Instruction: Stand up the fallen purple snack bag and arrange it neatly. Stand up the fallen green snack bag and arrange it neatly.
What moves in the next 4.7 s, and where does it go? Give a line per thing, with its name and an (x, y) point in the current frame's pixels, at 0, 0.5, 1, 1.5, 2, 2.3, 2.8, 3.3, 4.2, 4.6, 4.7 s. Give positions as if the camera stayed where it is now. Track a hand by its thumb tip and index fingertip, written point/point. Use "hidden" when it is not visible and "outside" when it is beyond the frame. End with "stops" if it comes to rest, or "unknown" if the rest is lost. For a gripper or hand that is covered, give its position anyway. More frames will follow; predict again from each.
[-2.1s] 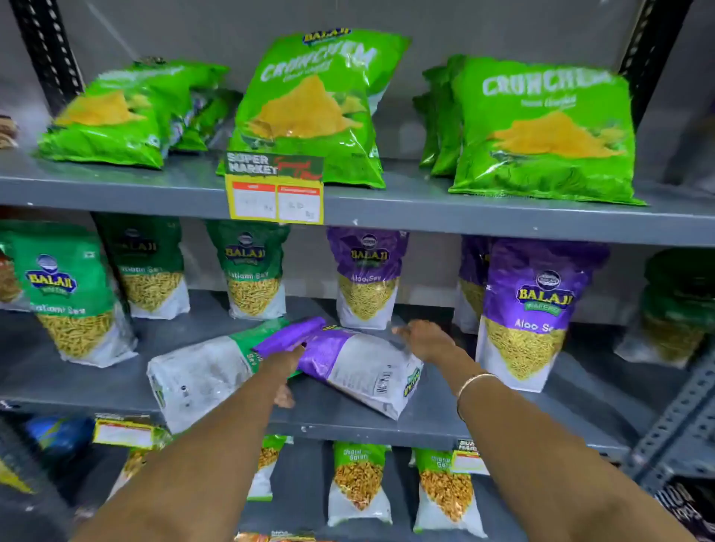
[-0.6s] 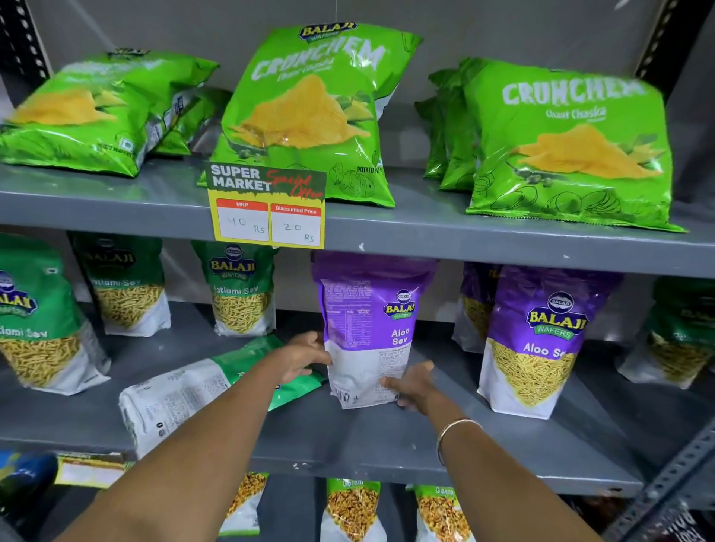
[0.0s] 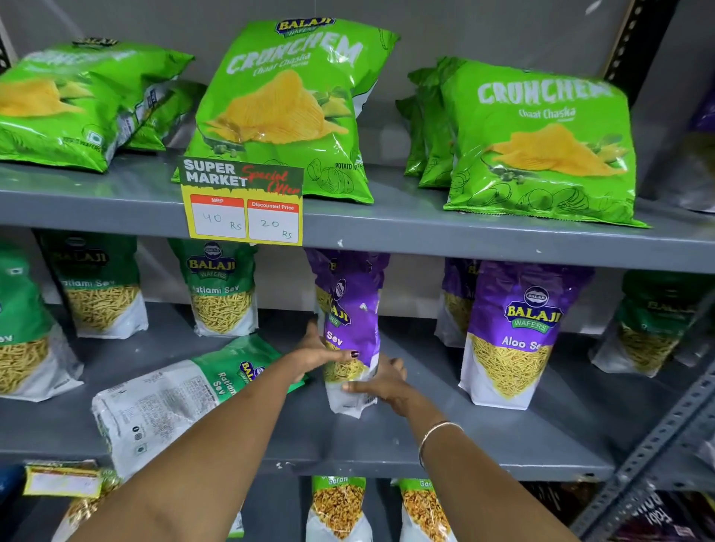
green Ratlami Sev bag: (184, 398) (184, 398) (184, 398) (180, 404) (156, 383) (174, 327) (169, 317) (164, 330) (192, 322) (186, 321) (184, 323)
left hand: (351, 361)/(323, 327) (335, 360)/(321, 335) (323, 363)/(300, 338) (156, 372)/(156, 379) (127, 399)/(120, 391) (145, 389)/(159, 355) (144, 388)/(156, 346) (149, 373)/(152, 367) (175, 366)/(167, 347) (160, 374)/(150, 363) (126, 383)/(115, 387)
right hand: (335, 388)/(353, 362) (375, 373)/(377, 343) (369, 383)/(374, 370) (228, 393)/(225, 416) (214, 356)/(214, 362) (202, 322)/(215, 313) (188, 333)/(222, 322) (173, 379)/(203, 344) (205, 378)/(225, 340) (213, 399)/(223, 383) (204, 424)/(226, 410)

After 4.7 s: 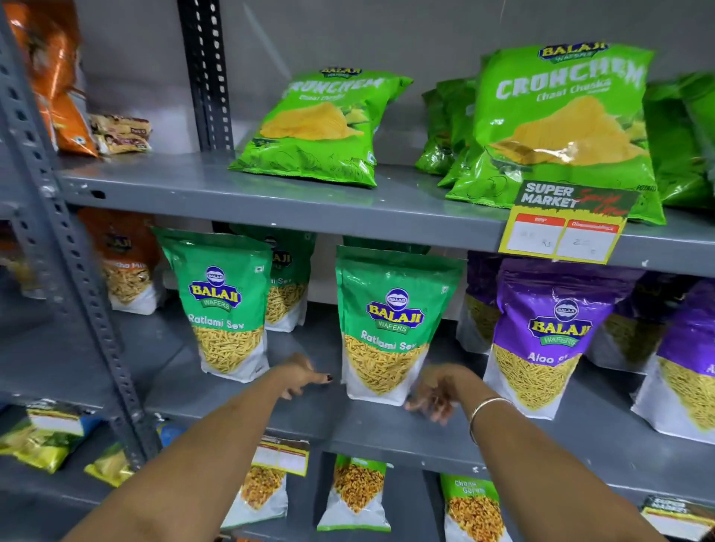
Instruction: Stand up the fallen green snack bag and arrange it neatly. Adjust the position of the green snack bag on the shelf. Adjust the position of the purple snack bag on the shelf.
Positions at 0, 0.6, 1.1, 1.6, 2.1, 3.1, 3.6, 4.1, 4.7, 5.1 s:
green Ratlami Sev bag: (389, 324) (389, 324) (389, 324) (389, 324) (389, 324) (390, 337) (390, 355) stops
green Ratlami Sev bag: (221, 304) (223, 303) (213, 330) (209, 333) stops
left hand: (330, 376)/(314, 378) (211, 363)/(209, 344) (199, 391)/(194, 372) (197, 394)/(193, 371) (191, 422)/(169, 423) (359, 401)/(347, 391) (362, 420)/(346, 408) (363, 418)/(347, 405) (418, 459)/(398, 470) (538, 397)/(490, 378)
right hand: (407, 422)/(421, 410) (217, 354)/(246, 346) (221, 383)/(255, 360) (217, 386)/(254, 362) (256, 395)/(301, 378) (391, 404)/(405, 372) (392, 421)/(413, 383) (391, 422)/(410, 388) (482, 423)/(510, 423) (543, 401)/(558, 380)

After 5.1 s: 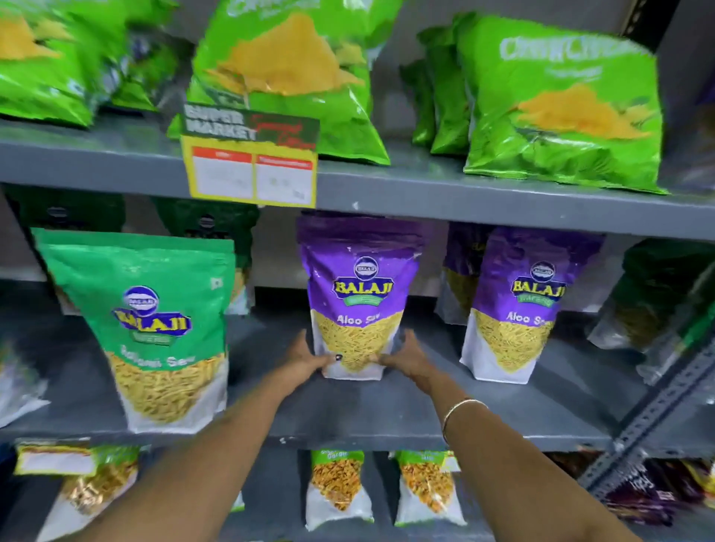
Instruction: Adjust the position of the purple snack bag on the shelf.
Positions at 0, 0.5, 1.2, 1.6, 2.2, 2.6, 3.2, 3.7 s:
purple Aloo Sev bag: (359, 300) (360, 322) (367, 337) (370, 338) stops
purple Aloo Sev bag: (523, 306) (523, 306) (523, 306) (523, 306) (523, 306) (508, 310) (535, 342) (533, 343)
left hand: (351, 358)/(321, 343) (347, 392)/(326, 373) (346, 404)/(326, 382) (338, 427)/(311, 418) (509, 371)/(490, 350) (495, 375)/(459, 364) (532, 409)/(490, 389) (527, 405)/(486, 384)
right hand: (367, 361)/(394, 338) (368, 389)/(380, 361) (377, 406)/(390, 372) (389, 403)/(413, 370) (513, 358)/(522, 347) (531, 373)/(524, 347) (555, 412)/(551, 378) (556, 414)/(553, 377)

